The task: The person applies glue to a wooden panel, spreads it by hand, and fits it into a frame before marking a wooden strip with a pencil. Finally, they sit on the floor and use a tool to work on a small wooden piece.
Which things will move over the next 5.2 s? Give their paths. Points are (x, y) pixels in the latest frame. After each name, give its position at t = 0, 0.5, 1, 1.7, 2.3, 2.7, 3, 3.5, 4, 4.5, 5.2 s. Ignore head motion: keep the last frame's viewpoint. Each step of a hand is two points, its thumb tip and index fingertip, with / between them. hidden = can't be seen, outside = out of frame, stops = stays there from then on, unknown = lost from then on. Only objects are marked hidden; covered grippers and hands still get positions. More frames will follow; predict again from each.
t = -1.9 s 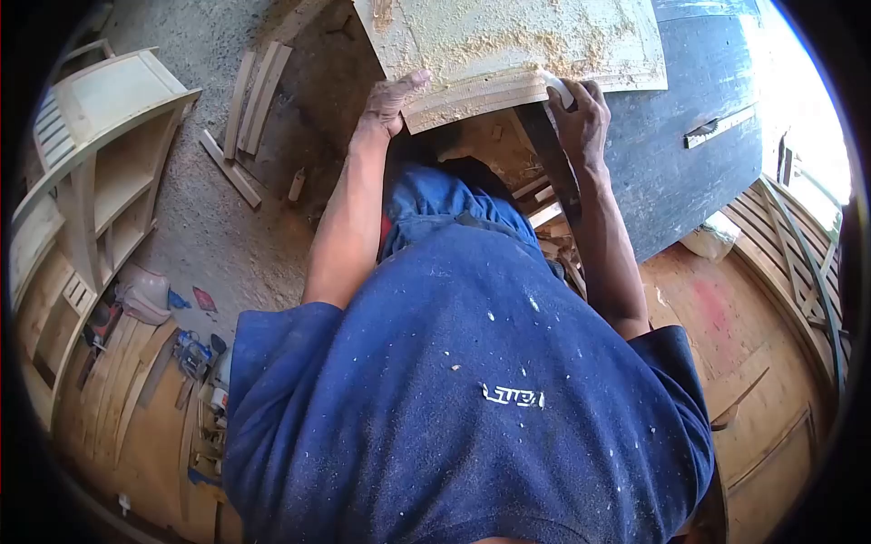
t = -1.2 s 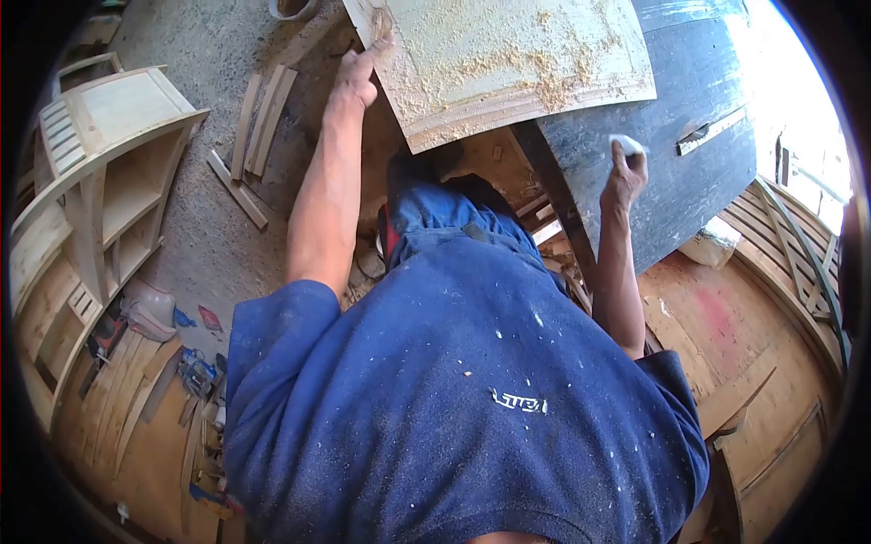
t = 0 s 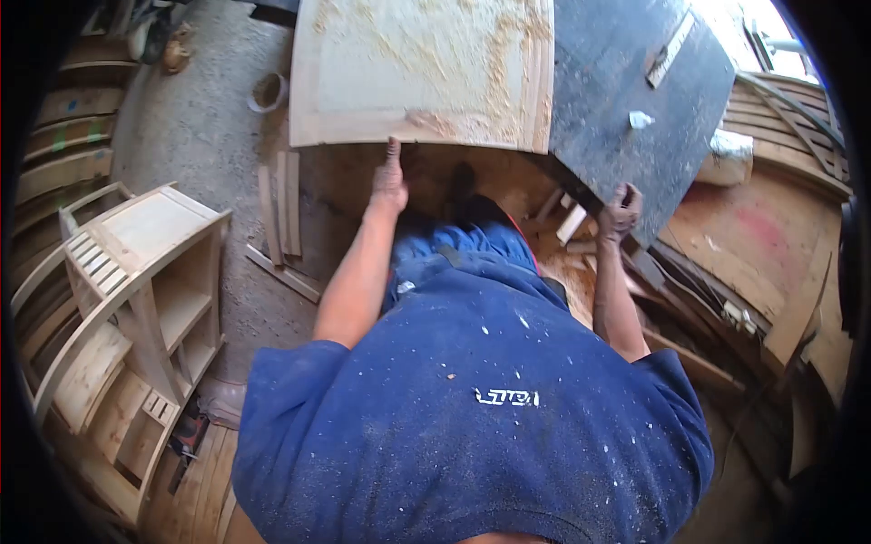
left hand: (390, 139)/(409, 147) (431, 272)/(402, 260) (432, 265)/(398, 265) (417, 265)/(394, 261) (382, 102)/(378, 122) (372, 106)/(372, 124) (345, 110)/(352, 107) stops
right hand: (624, 184)/(624, 185) (518, 163)/(520, 149) (544, 94)/(554, 88) (516, 152)/(522, 148) (544, 148)/(541, 142) (477, 95)/(477, 91) (424, 88)/(425, 84) (414, 97)/(399, 74) (400, 123)/(388, 97) (443, 139)/(462, 99) (455, 134)/(474, 94)

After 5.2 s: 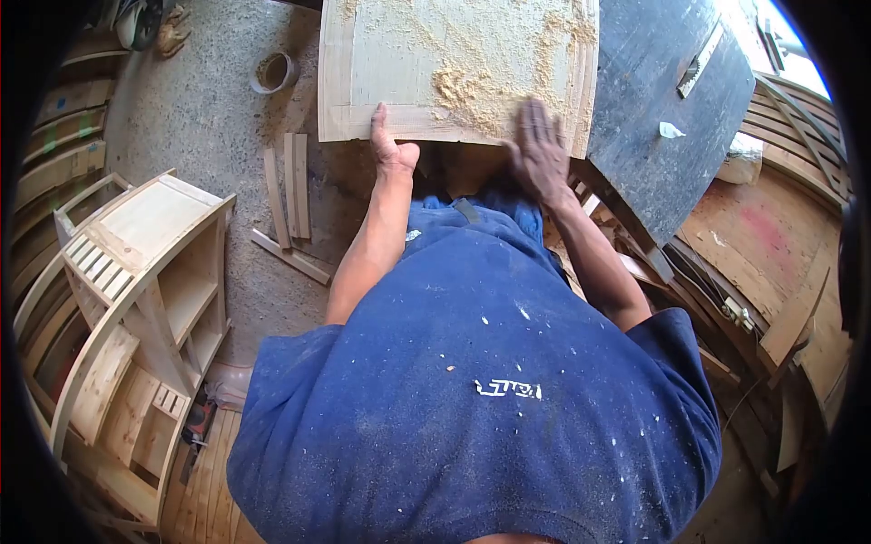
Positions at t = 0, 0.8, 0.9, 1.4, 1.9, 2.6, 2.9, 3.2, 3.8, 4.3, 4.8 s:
left hand: (380, 104)/(390, 95) (358, 111)/(389, 94) (345, 122)/(385, 97) (321, 128)/(358, 99) (322, 127)/(354, 101) (319, 130)/(348, 99) (320, 129)/(342, 103) (321, 129)/(344, 101) (398, 114)/(419, 102) (469, 108)/(458, 116) (474, 106)/(460, 113)
right hand: (503, 139)/(525, 100) (409, 153)/(406, 105) (422, 154)/(411, 108) (385, 155)/(366, 110) (360, 150)/(358, 102) (404, 133)/(408, 83) (443, 135)/(454, 89) (489, 156)/(506, 114) (496, 151)/(520, 113) (522, 162)/(543, 123) (660, 124)/(671, 132)

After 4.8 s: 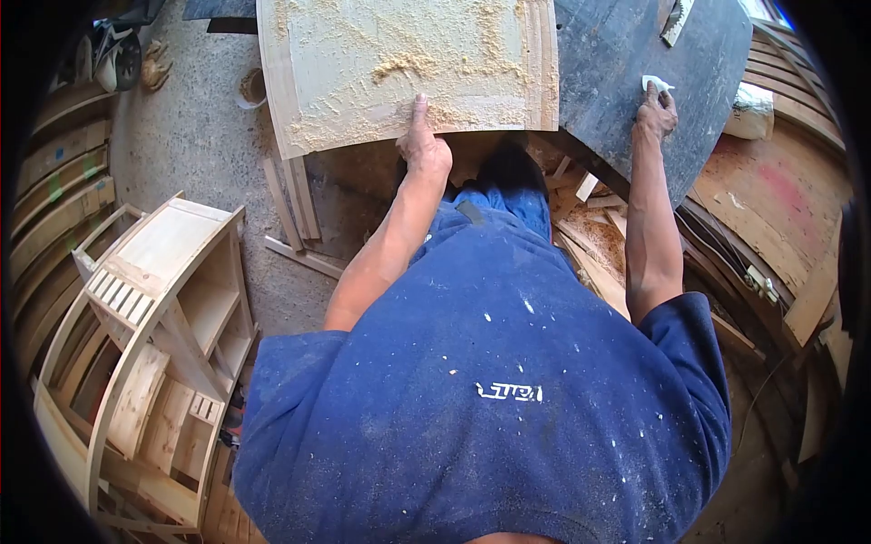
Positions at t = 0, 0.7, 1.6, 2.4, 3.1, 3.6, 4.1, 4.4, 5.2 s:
small white glue bottle: (655, 84) (482, 107) (497, 107) (527, 108) (543, 111) (535, 107) (515, 108) (506, 104) (431, 107)
left hand: (420, 96)/(414, 104) (420, 97)/(414, 102) (420, 97)/(412, 104) (419, 97)/(412, 104) (420, 97)/(412, 106) (419, 96)/(415, 106) (420, 94)/(416, 110) (377, 101)/(380, 114) (374, 101)/(370, 120)
right hand: (646, 79)/(663, 87) (489, 118)/(491, 100) (506, 116)/(508, 98) (532, 115)/(535, 98) (547, 117)/(550, 103) (540, 110)/(543, 103) (521, 113)/(521, 103) (511, 110)/(512, 99) (436, 112)/(440, 96)

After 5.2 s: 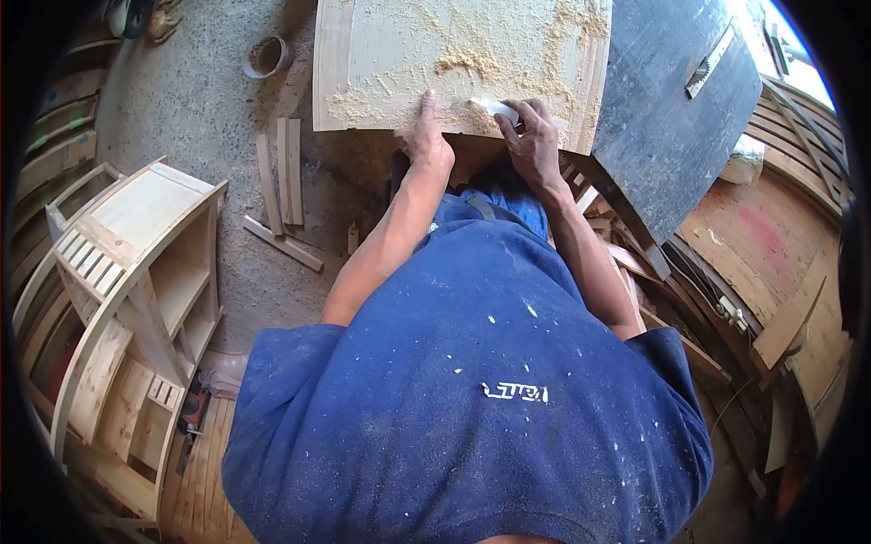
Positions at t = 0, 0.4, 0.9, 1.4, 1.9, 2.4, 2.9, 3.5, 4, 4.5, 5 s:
small white glue bottle: (498, 110) (511, 115) (525, 118) (535, 120) (512, 108) (464, 101) (478, 104) (499, 109) (518, 106) (470, 80) (431, 82)
left hand: (429, 90)/(411, 109) (429, 89)/(412, 104) (428, 90)/(410, 109) (429, 91)/(413, 100) (427, 92)/(409, 111) (425, 93)/(416, 104) (422, 94)/(414, 102) (422, 92)/(418, 101) (360, 92)/(362, 86) stops
right hand: (500, 116)/(506, 102) (511, 119)/(517, 108) (526, 123)/(531, 111) (537, 125)/(543, 115) (514, 112)/(519, 103) (466, 107)/(471, 92) (478, 109)/(483, 95) (500, 112)/(506, 101) (515, 110)/(524, 101) (468, 88)/(475, 76) (431, 87)/(435, 73)

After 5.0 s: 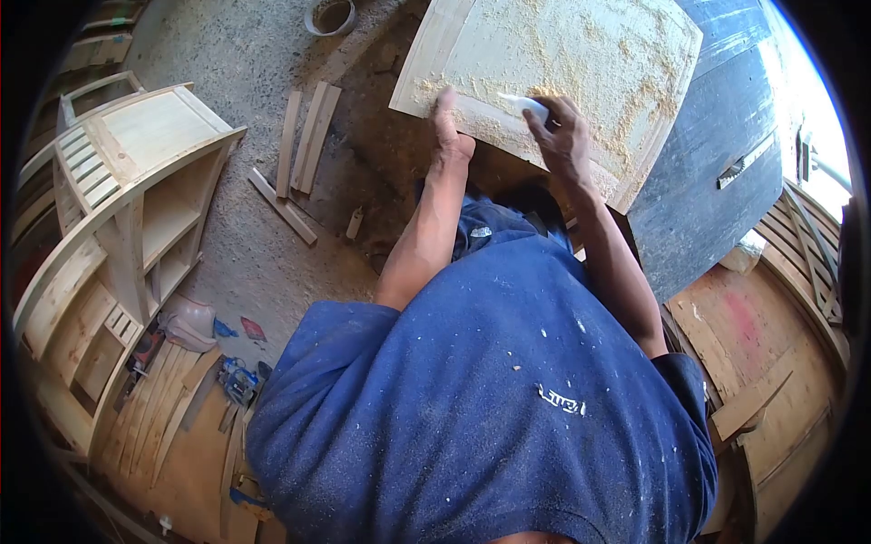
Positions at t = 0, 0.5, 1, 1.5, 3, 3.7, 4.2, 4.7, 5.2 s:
light wooden framed panel: (551, 78) (550, 78) (550, 80) (551, 80) (548, 73) (549, 75) (562, 58) (580, 59) (613, 71)
small white glue bottle: (528, 107) (493, 105) (511, 113) (532, 126) (479, 94) (511, 109) (602, 130) (691, 203) (686, 204)
left hand: (448, 89)/(455, 79) (445, 88)/(459, 83) (445, 89)/(456, 80) (446, 90)/(451, 80) (411, 93)/(440, 75) (413, 93)/(442, 75) (382, 34)/(409, 46) (484, 107)/(476, 106) (528, 107)/(507, 115)
right hand: (528, 112)/(534, 100) (494, 111)/(499, 97) (511, 121)/(518, 107) (533, 132)/(541, 120) (475, 100)/(480, 86) (508, 115)/(514, 103) (605, 143)/(602, 131) (683, 196)/(687, 195) (679, 200)/(691, 205)

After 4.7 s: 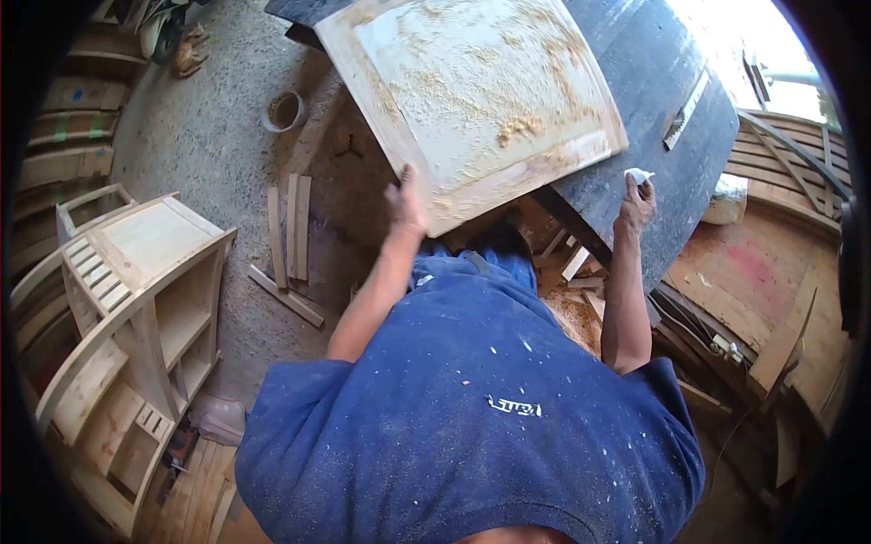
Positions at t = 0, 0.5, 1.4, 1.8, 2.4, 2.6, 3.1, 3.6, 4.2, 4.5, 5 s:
light wooden framed panel: (470, 92) (498, 90) (480, 91) (480, 91) (481, 93) (480, 93) (479, 91) (481, 89) (480, 92) (480, 98) (482, 109)
left hand: (409, 166)/(409, 166) (444, 152)/(431, 166) (378, 126)/(413, 111) (355, 140)/(403, 124) (404, 98)/(384, 119) (406, 96)/(382, 118) (406, 98)/(386, 115) (404, 88)/(373, 117) (409, 93)/(380, 115) (408, 98)/(366, 124) (484, 168)/(487, 161)
right hand: (627, 173)/(631, 170) (630, 179)/(645, 179) (459, 115)/(481, 82) (382, 124)/(384, 83) (442, 146)/(453, 107) (445, 148)/(457, 111) unknown

